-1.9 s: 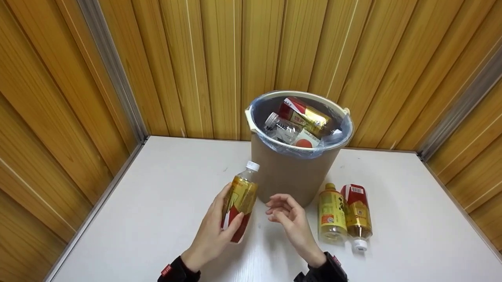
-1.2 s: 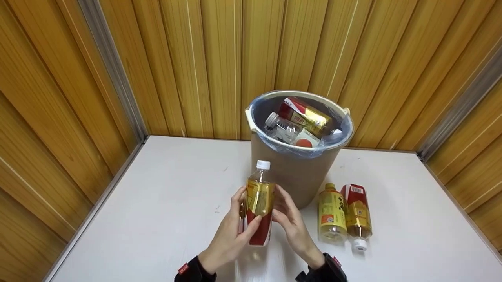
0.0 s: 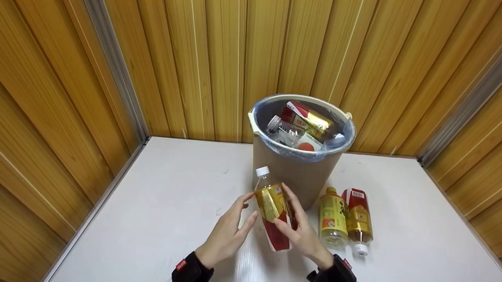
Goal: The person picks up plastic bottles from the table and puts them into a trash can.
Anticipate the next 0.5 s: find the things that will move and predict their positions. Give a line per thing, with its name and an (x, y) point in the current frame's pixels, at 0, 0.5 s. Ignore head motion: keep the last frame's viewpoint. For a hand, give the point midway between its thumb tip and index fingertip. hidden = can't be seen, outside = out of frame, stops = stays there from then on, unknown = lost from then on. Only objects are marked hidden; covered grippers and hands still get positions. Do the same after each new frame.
red and gold plastic bottle with white cap: (272, 211) (282, 200)
left hand: (259, 205) (257, 176)
right hand: (284, 205) (293, 192)

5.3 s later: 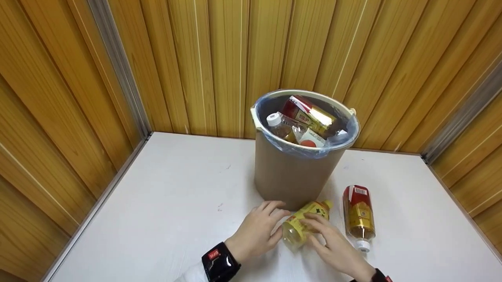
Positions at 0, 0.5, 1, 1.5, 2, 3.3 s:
yellow-label plastic bottle with yellow cap: (306, 223) (297, 230) (297, 233) (298, 236) (295, 228) (310, 196)
left hand: (291, 222) (293, 234) (289, 234) (287, 218) (285, 200) (273, 164)
right hand: (306, 230) (312, 227) (309, 222) (307, 215) (305, 216) (329, 193)

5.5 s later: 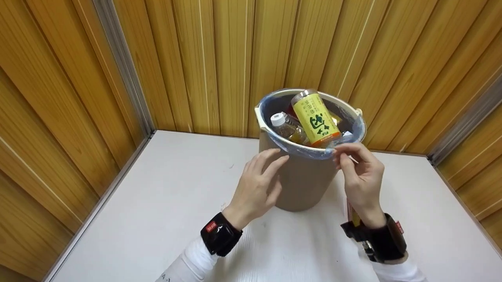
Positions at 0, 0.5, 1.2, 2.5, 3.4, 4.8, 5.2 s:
red and gold plastic bottle with white cap: (355, 217) (355, 217) (355, 217) (351, 227) (315, 242) (313, 239) (324, 229)
left hand: (287, 171) (296, 202) (310, 218) (304, 219) (293, 222) (283, 211) (282, 190)
right hand: (343, 154) (332, 193) (357, 207) (351, 232) (318, 243) (315, 240) (332, 221)

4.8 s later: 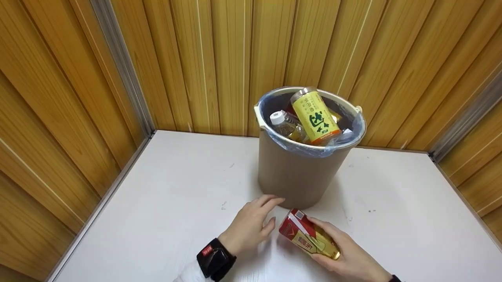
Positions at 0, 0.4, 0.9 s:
red and gold plastic bottle with white cap: (312, 237) (323, 226) (350, 186)
left hand: (284, 210) (283, 189) (294, 161)
right hand: (315, 238) (333, 219) (372, 186)

